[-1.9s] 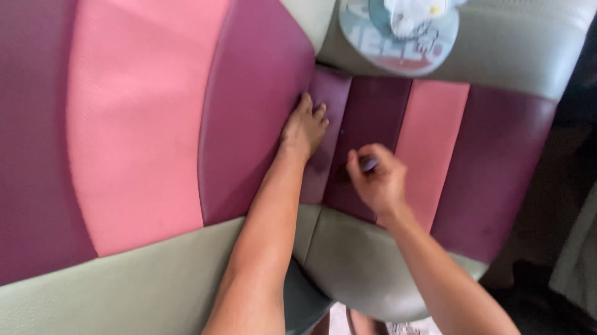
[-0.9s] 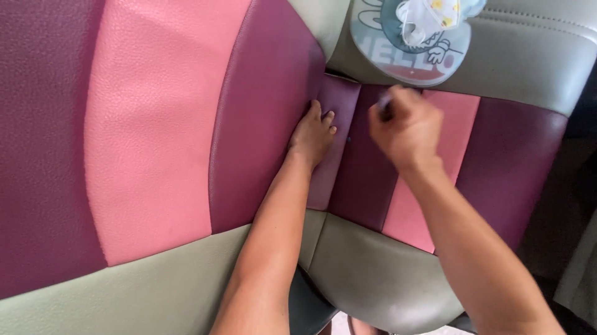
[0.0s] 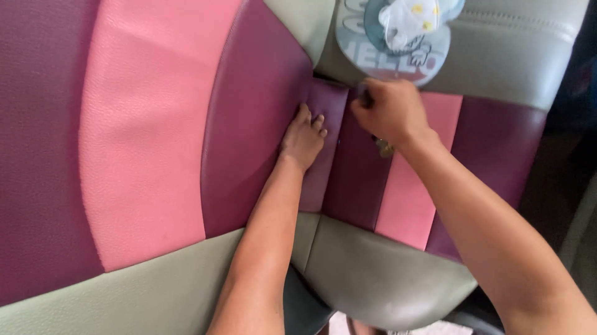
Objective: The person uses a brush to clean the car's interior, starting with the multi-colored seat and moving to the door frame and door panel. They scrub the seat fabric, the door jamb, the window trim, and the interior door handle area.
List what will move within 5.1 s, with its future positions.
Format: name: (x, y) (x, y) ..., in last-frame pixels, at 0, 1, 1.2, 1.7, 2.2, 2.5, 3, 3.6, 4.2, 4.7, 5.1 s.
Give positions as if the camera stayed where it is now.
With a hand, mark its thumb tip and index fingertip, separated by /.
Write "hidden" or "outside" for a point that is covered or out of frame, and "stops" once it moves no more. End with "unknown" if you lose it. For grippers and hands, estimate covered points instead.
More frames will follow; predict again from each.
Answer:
paintbrush with purple-tipped handle: (375, 121) (417, 171) (549, 181) (463, 180) (470, 264) (482, 224) (434, 290) (345, 233) (313, 186) (334, 284) (384, 290)
left hand: (316, 138)/(324, 131) (344, 146)/(340, 139) (412, 175)/(415, 170) (398, 167)/(397, 172) (411, 196)/(384, 158) (425, 220)/(390, 159) (384, 186)/(375, 170) (323, 176)/(332, 166) (315, 149)/(311, 140) (316, 151)/(308, 145) (365, 209)/(325, 178)
right hand: (357, 106)/(372, 100) (435, 139)/(427, 148) outside (475, 184)/(460, 175) (453, 253)/(467, 259) (498, 231)/(494, 233) (427, 283)/(428, 283) (346, 233)/(340, 224) (314, 197)/(308, 182) (333, 289)/(331, 292) (366, 312)/(366, 311)

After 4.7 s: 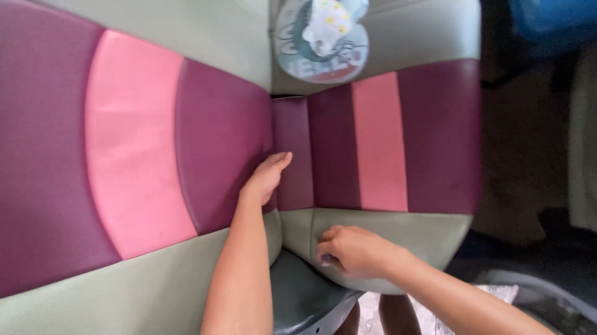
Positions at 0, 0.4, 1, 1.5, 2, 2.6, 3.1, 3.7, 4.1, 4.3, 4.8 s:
paintbrush with purple-tipped handle: (326, 258) (381, 257) (438, 301) (473, 303) (415, 329) outside hidden hidden hidden hidden hidden
left hand: (290, 155)/(289, 153) (346, 191)/(311, 176) (366, 237)/(343, 217) (376, 260)/(363, 225) (350, 259)/(345, 252) outside/(332, 321) unknown
right hand: (325, 262)/(325, 265) (370, 281)/(369, 279) (437, 303)/(430, 309) (475, 303)/(469, 300) (406, 332)/(405, 334) outside unknown

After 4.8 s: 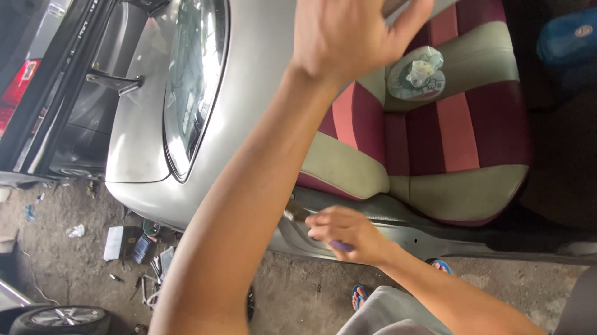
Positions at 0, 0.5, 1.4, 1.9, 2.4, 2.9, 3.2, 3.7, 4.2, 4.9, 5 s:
paintbrush with purple-tipped handle: (315, 226) (302, 212) (320, 230) (325, 249) (344, 267) (345, 227) (343, 228) (352, 239) (366, 233) (347, 231) (352, 240)
left hand: (398, 20)/(397, 4) (270, 194)/(281, 174) (299, 244)/(285, 205) (300, 248)/(290, 214) (302, 245)/(294, 210) (304, 235)/(295, 205) (308, 230)/(297, 203) (321, 250)/(320, 215) (324, 244)/(318, 216) (320, 231)/(317, 217) (319, 230)/(312, 213)
right hand: (322, 241)/(310, 236) (306, 220)/(295, 220) (325, 238)/(315, 233) (329, 264)/(323, 258) (350, 283)/(342, 274) (354, 237)/(346, 237) (350, 238)/(342, 238) (354, 251)/(348, 247) (369, 243)/(363, 243) (343, 229)/(343, 229) (352, 233)/(352, 234)

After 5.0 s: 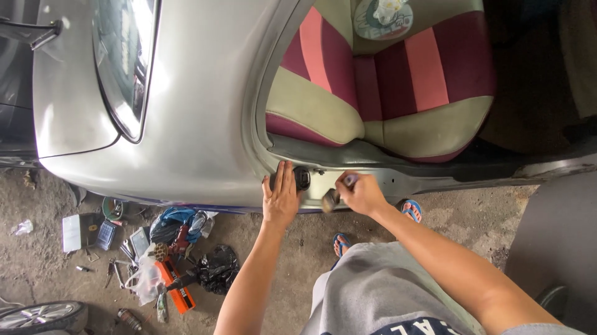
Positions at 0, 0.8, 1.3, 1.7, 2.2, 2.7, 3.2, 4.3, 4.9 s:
paintbrush with purple-tipped handle: (338, 193) (344, 208) (319, 206) (333, 201) (359, 166) (363, 146) (356, 190) (325, 171) (327, 173)
black plastic door latch cover: (301, 178) (304, 180) (308, 181) (330, 176) (305, 161) (305, 159) (314, 166) (300, 162) (300, 162)
left hand: (303, 189)/(293, 173) (298, 181)/(297, 188) (301, 180)/(298, 186) (328, 173)/(325, 171) (298, 144)/(293, 152) (294, 141)/(296, 150) (304, 166)/(310, 163) (294, 161)/(295, 158) (294, 161)/(297, 159)
right hand: (337, 186)/(337, 187) (325, 190)/(322, 190) (312, 184)/(313, 187) (337, 172)/(333, 178) (380, 148)/(366, 158) (379, 140)/(378, 141) (357, 167)/(348, 172) (323, 168)/(327, 168) (333, 170)/(335, 171)

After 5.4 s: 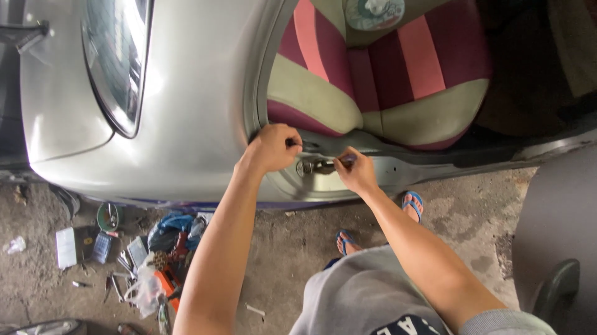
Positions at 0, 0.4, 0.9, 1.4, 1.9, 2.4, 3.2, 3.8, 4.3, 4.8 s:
paintbrush with purple-tipped handle: (331, 165) (333, 154) (328, 155) (330, 163) (336, 164) (322, 172) (335, 186) (342, 190) (345, 180) (374, 167)
black plastic door latch cover: (306, 146) (308, 146) (307, 147) (306, 149) (308, 147) (309, 142) (304, 168) stops
left hand: (296, 146)/(301, 146) (299, 148)/(303, 147) (298, 150)/(302, 150) (297, 151)/(300, 149) (297, 153)/(300, 151) (296, 147)/(299, 145) (294, 178)/(294, 176) (288, 179)/(290, 177) (300, 175)/(301, 174) (295, 179)/(297, 180)
right hand: (334, 161)/(337, 162) (334, 152)/(337, 151) (327, 154)/(328, 152) (333, 158)/(335, 159) (340, 157)/(343, 161) (322, 180)/(323, 179) (341, 190)/(335, 187) (350, 195)/(345, 192) (348, 190)/(345, 186) (375, 173)/(374, 170)

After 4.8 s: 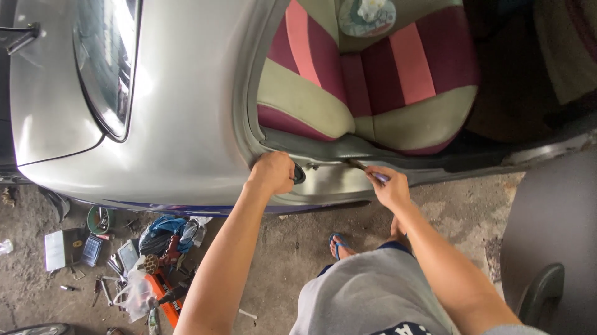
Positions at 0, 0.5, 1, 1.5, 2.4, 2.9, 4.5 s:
paintbrush with purple-tipped handle: (366, 169) (347, 179) (314, 181) (334, 167) (328, 196) (325, 195) (378, 206)
black plastic door latch cover: (298, 174) (302, 165) (297, 147) (296, 154) (309, 173) (304, 172) hidden
left hand: (287, 181)/(289, 182) (291, 173)/(290, 172) (288, 155)/(287, 151) (289, 164)/(289, 159) (296, 186)/(298, 182) (292, 189)/(296, 182) (296, 182)/(300, 175)
right hand: (366, 175)/(365, 172) (346, 181)/(347, 177) (316, 171)/(317, 172) (335, 173)/(335, 168) (312, 175)/(314, 171) (308, 176)/(311, 177) (403, 190)/(384, 202)

